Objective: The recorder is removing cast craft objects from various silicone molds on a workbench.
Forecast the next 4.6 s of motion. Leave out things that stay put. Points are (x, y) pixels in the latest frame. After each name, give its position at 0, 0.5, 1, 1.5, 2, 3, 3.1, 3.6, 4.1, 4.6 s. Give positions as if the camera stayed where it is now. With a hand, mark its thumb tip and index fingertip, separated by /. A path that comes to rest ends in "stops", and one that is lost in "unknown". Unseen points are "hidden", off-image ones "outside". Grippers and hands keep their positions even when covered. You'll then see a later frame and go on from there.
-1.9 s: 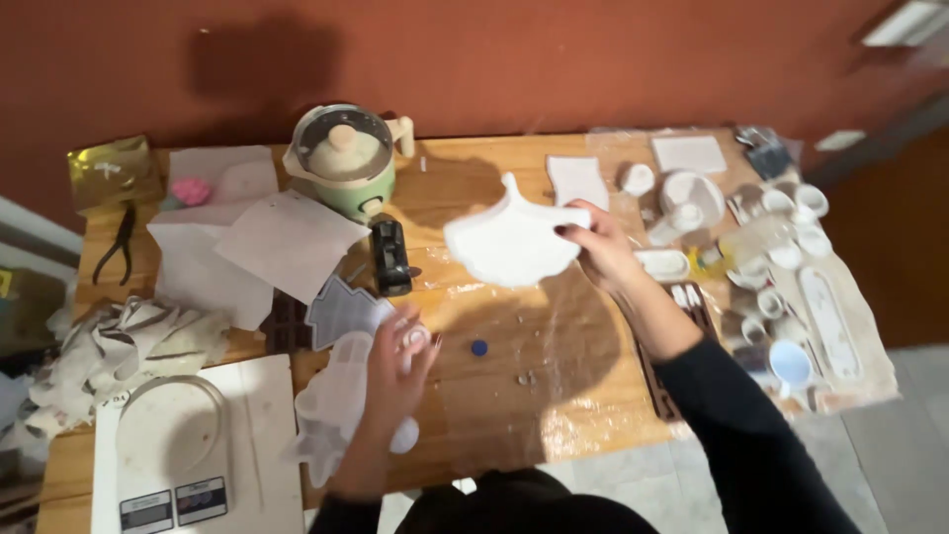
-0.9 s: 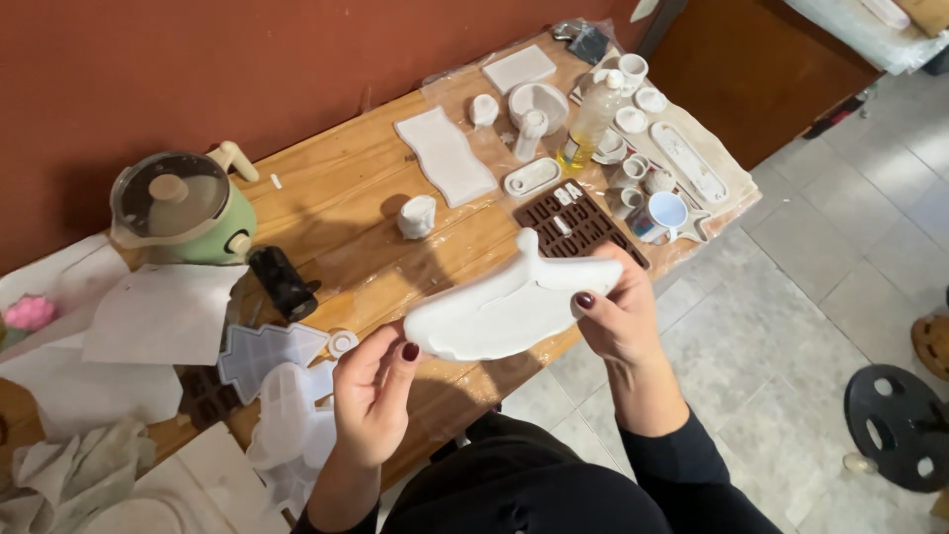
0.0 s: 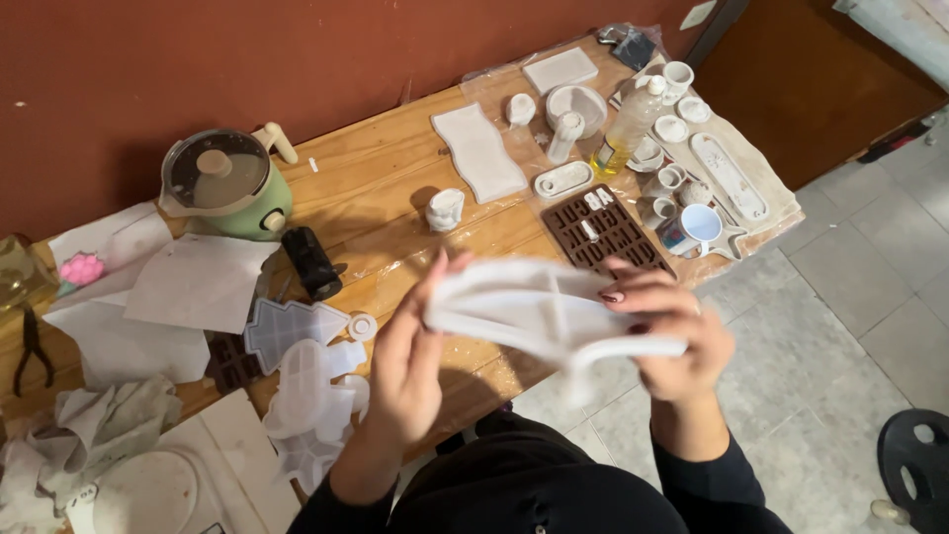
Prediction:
white ginkgo-leaf silicone mold with cast: (549, 313) (542, 273) (545, 270) (521, 287) (504, 295) (502, 316) (502, 315) (501, 321) (503, 306) (503, 311)
left hand: (439, 321)/(449, 266) (475, 261)/(484, 186) (469, 239)/(500, 188) (460, 287)/(475, 296) (470, 295)/(461, 277) (454, 303)/(454, 303) (452, 300)/(451, 305) (473, 304)/(470, 299) (469, 285)/(458, 290) (481, 297)/(481, 290)
right hand: (643, 345)/(657, 328) (584, 307)/(591, 328) (591, 306)/(597, 322) (530, 298)/(527, 277) (515, 307)/(513, 284) (518, 319)/(516, 305) (518, 319)/(516, 306) (511, 327)/(509, 309) (512, 318)/(513, 301) (506, 321)/(505, 306)

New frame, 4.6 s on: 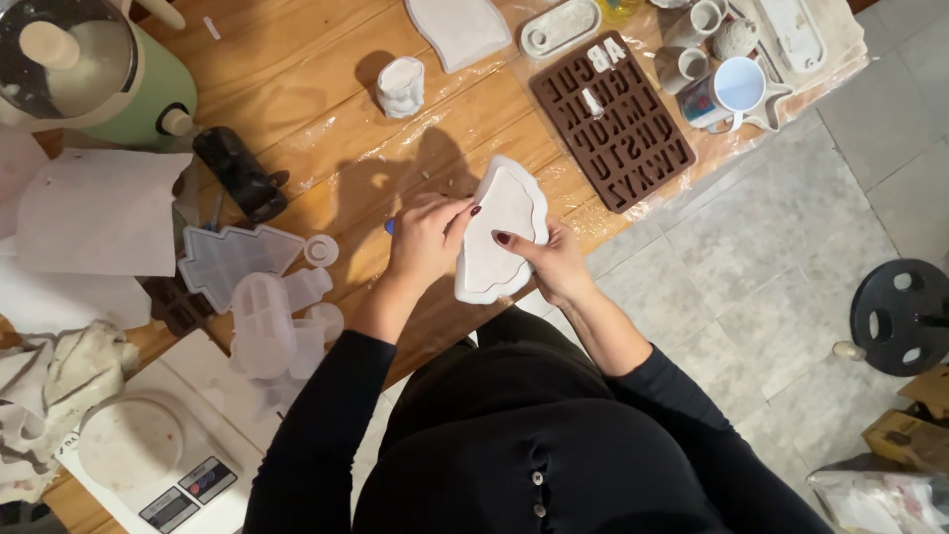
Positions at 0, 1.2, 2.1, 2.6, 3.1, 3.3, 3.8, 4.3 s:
white ginkgo-leaf silicone mold with cast: (500, 230) (495, 247) (505, 255) (505, 255) (513, 198) (510, 198) (506, 201) (499, 213)
left hand: (472, 213)/(472, 203) (477, 196)/(475, 184) (477, 216)/(477, 192) (457, 202)/(464, 197) (461, 216)/(462, 186) (474, 219)/(463, 192) (442, 204)/(445, 200) (467, 196)/(463, 178)
right hand: (503, 242)/(502, 219) (499, 257)/(495, 231) (513, 246)/(509, 231) (517, 250)/(509, 228) (535, 226)/(524, 201) (511, 221)/(516, 198) (503, 224)/(513, 200) (502, 237)/(510, 208)

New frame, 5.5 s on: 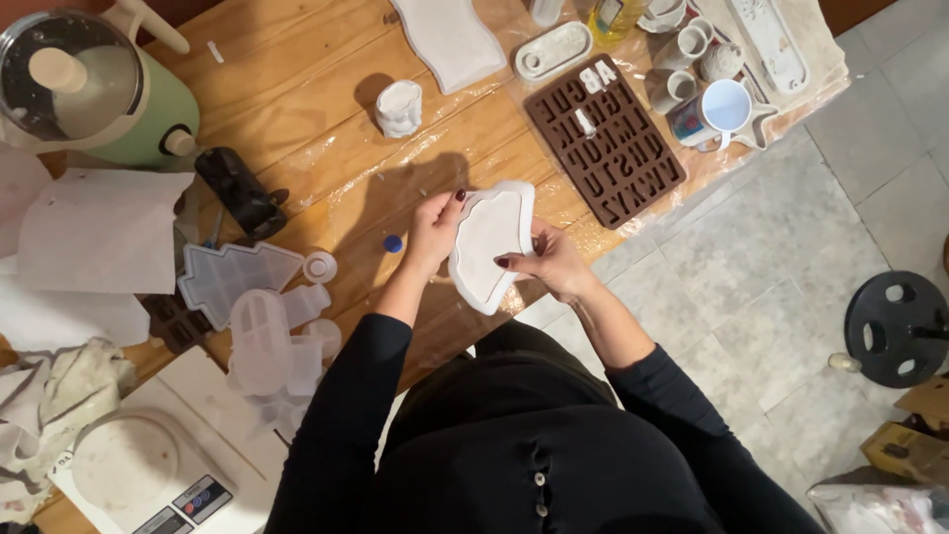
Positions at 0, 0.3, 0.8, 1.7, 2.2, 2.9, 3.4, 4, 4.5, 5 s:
white ginkgo-leaf silicone mold with cast: (491, 243) (503, 222) (501, 237) (499, 249) (506, 249) (516, 214) (509, 227) (517, 217) (513, 216) (545, 194)
left hand: (464, 198)/(475, 202) (457, 200)/(463, 193) (465, 193)/(467, 182) (462, 205)/(462, 186) (452, 206)/(455, 198) (458, 211)/(436, 190) (453, 212)/(454, 213) (462, 226)/(457, 211) (441, 231)/(442, 214) (464, 238)/(470, 216)
right hand: (507, 262)/(503, 225) (525, 237)/(516, 221) (516, 253)/(513, 232) (514, 262)/(508, 242) (525, 257)/(514, 233) (528, 223)/(529, 204) (521, 236)/(524, 208) (524, 224)/(531, 200) (521, 224)/(528, 200) (563, 203)/(566, 183)

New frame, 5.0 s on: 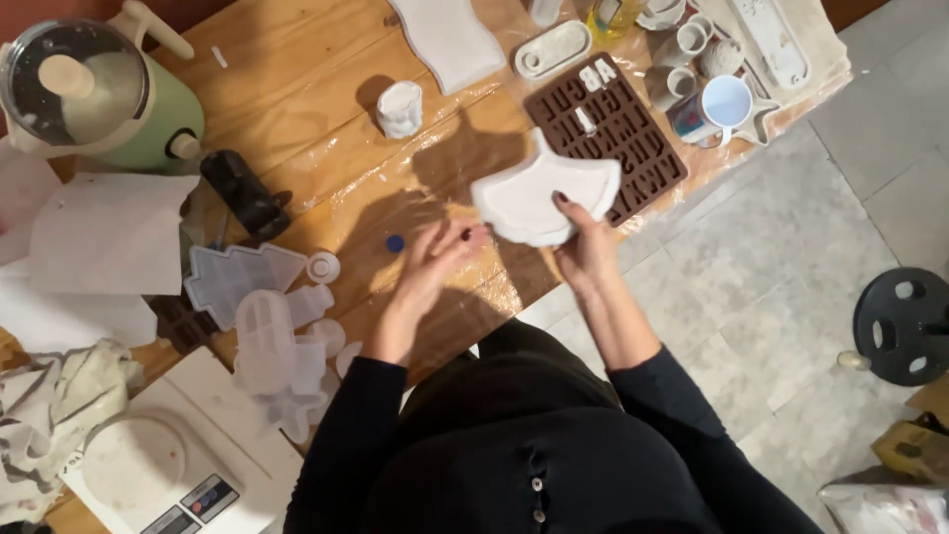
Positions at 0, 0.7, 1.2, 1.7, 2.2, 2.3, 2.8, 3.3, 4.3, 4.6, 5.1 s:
white ginkgo-leaf silicone mold with cast: (543, 196) (485, 227) (488, 230) (524, 229) (546, 206) (545, 204) (545, 201) (537, 199) (506, 189) (532, 215) (530, 237)
left hand: (464, 241)/(470, 220) (464, 222)/(441, 184) (437, 240)/(441, 224) (482, 207)/(489, 188) (487, 218)/(482, 211) (482, 216)/(482, 214) (476, 220)/(472, 218) (462, 228)/(474, 226) (434, 216)/(425, 199) (483, 204)/(488, 186) (509, 210)/(490, 178)
right hand: (561, 204)/(564, 185) (493, 251)/(484, 234) (494, 253)/(487, 229) (541, 233)/(521, 220) (548, 216)/(543, 186) (546, 215)/(543, 185) (544, 218)/(548, 187) (543, 215)/(547, 187) (584, 177)/(578, 144) (528, 211)/(507, 163) (517, 225)/(503, 203)

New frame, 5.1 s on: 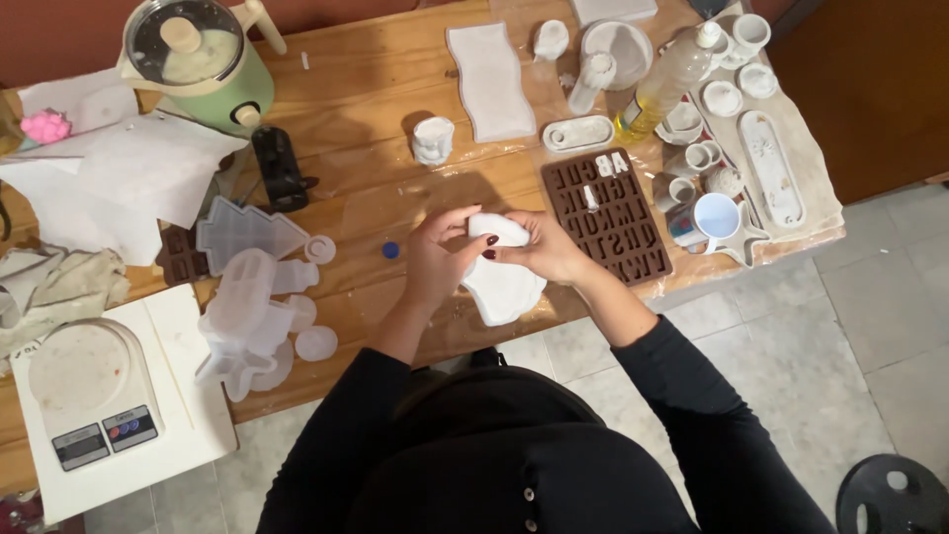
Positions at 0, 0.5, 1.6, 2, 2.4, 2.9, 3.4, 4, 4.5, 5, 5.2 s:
white ginkgo-leaf silicone mold with cast: (501, 268) (507, 277) (515, 282) (518, 290) (517, 299) (520, 302) (482, 233) (521, 231) (504, 242) (505, 251) (501, 263)
left hand: (487, 238)/(478, 207) (481, 237)/(479, 211) (466, 250)/(468, 219) (469, 257)/(474, 245) (475, 252)/(474, 254) (466, 260)/(494, 261) (476, 248)/(472, 228) (445, 248)/(453, 229) (432, 250)/(448, 232) (429, 240)/(445, 234) (445, 249)/(445, 251)
right hand: (492, 256)/(487, 236) (492, 263)/(489, 244) (497, 270)/(493, 254) (503, 286)/(496, 267) (503, 287)/(493, 265) (505, 281)/(506, 256) (589, 233)/(540, 216) (533, 244)/(521, 219) (517, 258)/(502, 236) (516, 270)/(503, 244) (510, 278)/(498, 242)

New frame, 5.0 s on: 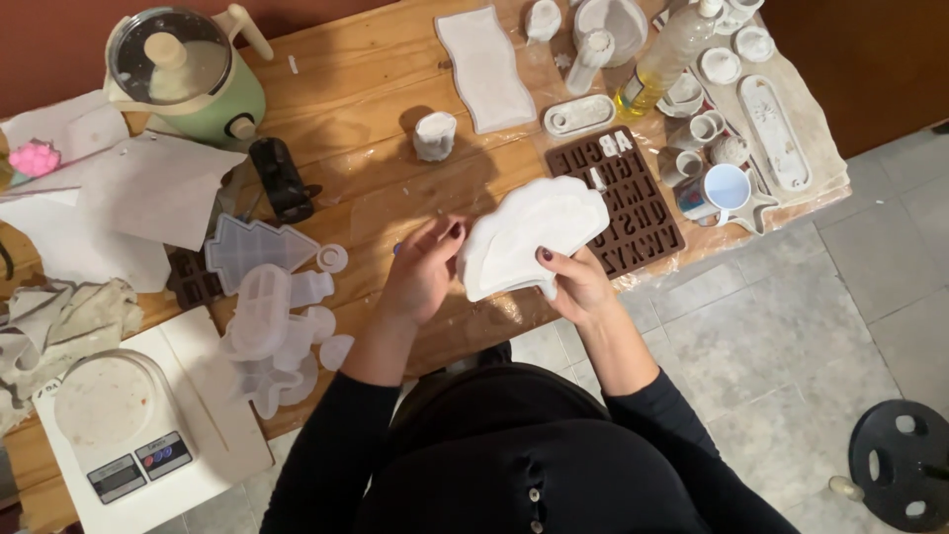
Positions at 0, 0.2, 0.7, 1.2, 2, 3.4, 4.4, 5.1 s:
white ginkgo-leaf silicone mold with cast: (532, 236) (529, 248) (535, 254) (512, 206) (514, 211) (500, 230) (507, 243) (530, 191)
left hand: (456, 230)/(471, 223) (472, 239)/(471, 241) (472, 238)/(491, 233) (465, 199)/(472, 194) (458, 207)/(460, 205) (463, 202)/(470, 194) (459, 183)/(467, 183) (473, 203)/(460, 170)
right hand: (546, 254)/(528, 229) (541, 263)/(524, 227) (554, 268)/(527, 232) (590, 214)/(514, 198) (513, 233)/(509, 214) (510, 259)/(500, 223) (527, 274)/(508, 238) (625, 227)/(536, 184)

